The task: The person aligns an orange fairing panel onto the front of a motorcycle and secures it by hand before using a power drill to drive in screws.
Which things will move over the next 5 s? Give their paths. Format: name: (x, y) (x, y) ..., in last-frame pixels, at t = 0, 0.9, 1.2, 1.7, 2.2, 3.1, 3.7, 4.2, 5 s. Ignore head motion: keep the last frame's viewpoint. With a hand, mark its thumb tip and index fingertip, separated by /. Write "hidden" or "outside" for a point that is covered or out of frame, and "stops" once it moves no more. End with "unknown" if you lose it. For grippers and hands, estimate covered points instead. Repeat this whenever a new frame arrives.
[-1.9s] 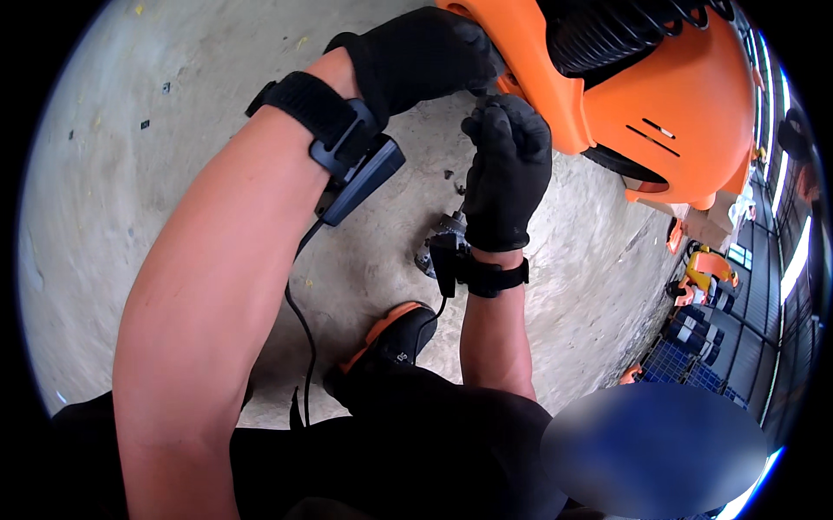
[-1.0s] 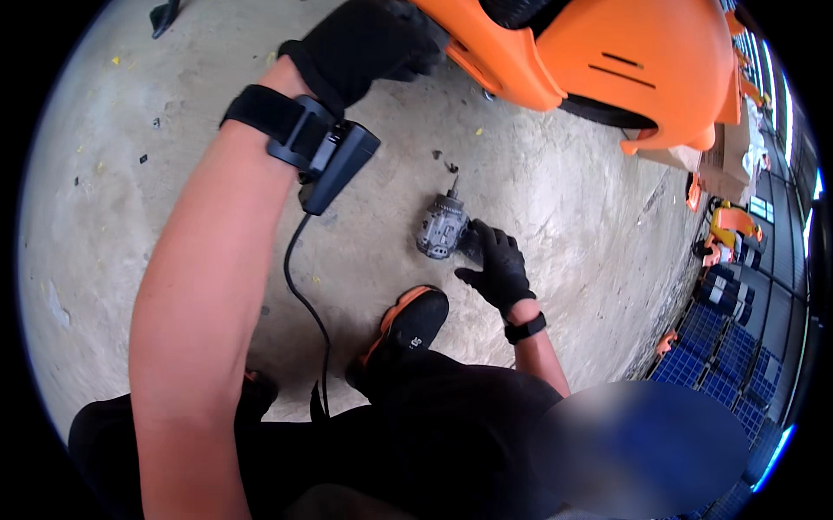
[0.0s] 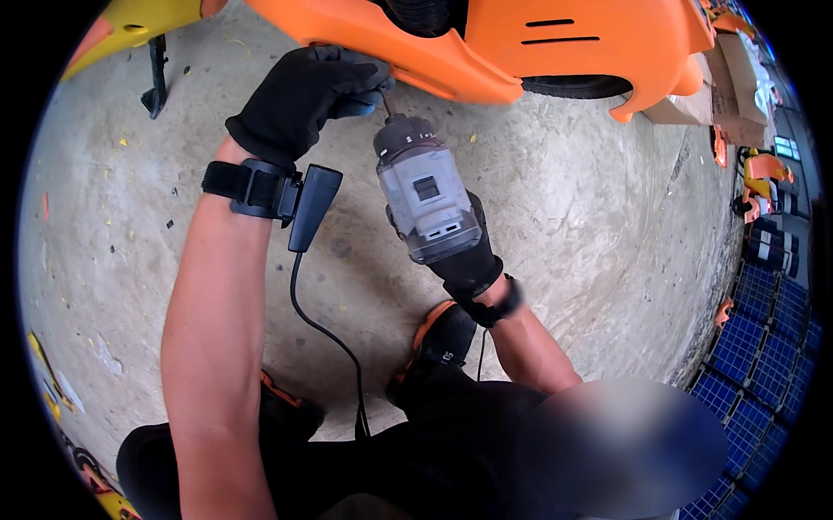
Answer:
grey cordless drill: (424, 195) (409, 191) (423, 189) (381, 187) (373, 186) (416, 234) (463, 210) (446, 220) (421, 253)
long orange fairing panel: (388, 52) (387, 54) (388, 50) (394, 55) (423, 68) (434, 68) (389, 51) (384, 52) (408, 57)
left hand: (371, 66)/(384, 57) (367, 63)/(382, 55) (367, 64)/(381, 55) (367, 67)/(386, 53) (383, 54)/(393, 68) (356, 47)/(371, 52) (372, 62)/(379, 68) (367, 68)/(390, 58) (383, 60)/(381, 65)
right hand: (398, 221)/(406, 179) (404, 197)/(404, 166) (365, 215)/(372, 175) (361, 215)/(386, 161) (378, 209)/(398, 161) (413, 253)/(422, 215) (436, 236)/(442, 225) (435, 250)/(449, 219) (452, 161)/(453, 142)

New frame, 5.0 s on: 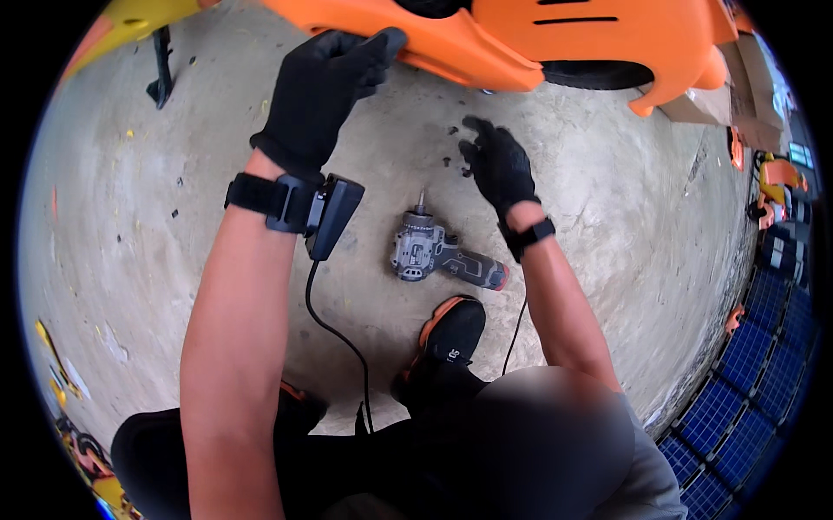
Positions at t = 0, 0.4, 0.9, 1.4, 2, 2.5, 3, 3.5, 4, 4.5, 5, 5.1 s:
long orange fairing panel: (416, 42) (440, 47) (395, 32) (396, 37) (394, 33) stops
small dark screw: (453, 130) hidden hidden hidden hidden hidden hidden hidden (408, 88) hidden hidden hidden
left hand: (389, 45)/(389, 51) (391, 71)/(395, 53) (412, 47)/(399, 53) (398, 46)/(395, 55) (410, 38)/(400, 55) (409, 39)/(401, 57) (405, 40)/(400, 55) (407, 44)/(403, 78) (405, 36)/(405, 73) (406, 38)/(410, 69) (396, 38)/(406, 62) (401, 43)/(411, 63)
right hand: (465, 153)/(467, 133) (458, 132)/(456, 119) (520, 111)/(537, 94) (523, 97)/(523, 80) (525, 93)/(522, 77) (533, 94)/(527, 80) (538, 85)/(530, 74) (479, 127)/(482, 116) (417, 105)/(422, 93) (413, 105)/(440, 86) (408, 93)/(436, 79) (409, 90)/(436, 77)

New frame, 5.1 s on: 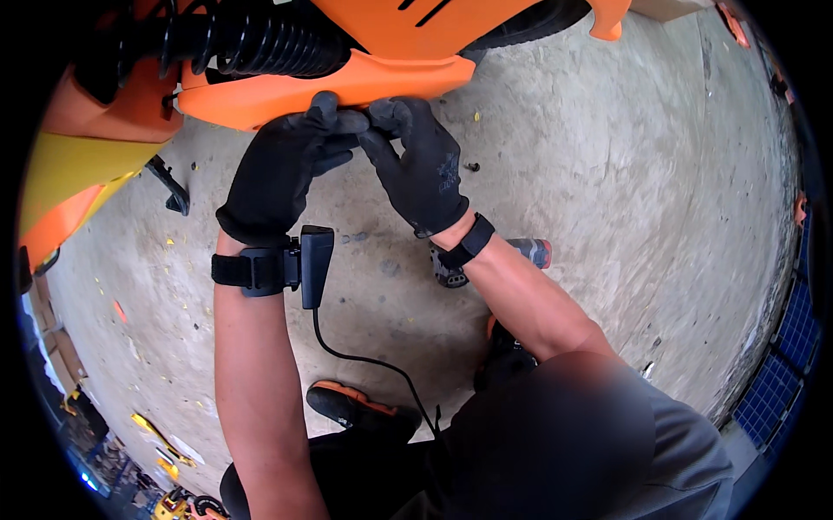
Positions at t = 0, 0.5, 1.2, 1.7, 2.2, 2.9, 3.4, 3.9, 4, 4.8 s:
grey cordless drill: (453, 263) (453, 263) (462, 251) (461, 208) (458, 175) (431, 99) (425, 102) (406, 109) (389, 109) (388, 111)
long orange fairing panel: (321, 88) (328, 87) (329, 91) (333, 87) (326, 87) (277, 96) (273, 103) stops
left hand: (326, 106)/(353, 109) (322, 106)/(343, 108) (322, 115)/(341, 108) (331, 119)/(344, 122) (318, 113)/(326, 118) (317, 127)/(323, 127) (310, 168)/(320, 168) (310, 171)/(319, 186) (332, 190)/(332, 199) (310, 182)/(320, 174)
right hand: (366, 131)/(381, 110) (451, 184)/(453, 160) (488, 260)/(480, 224) (439, 253)/(431, 211) (434, 214)/(424, 173) (385, 157)/(378, 112) (381, 158)/(370, 122) (356, 167)/(347, 132) (351, 169)/(340, 126) (350, 177)/(340, 123)

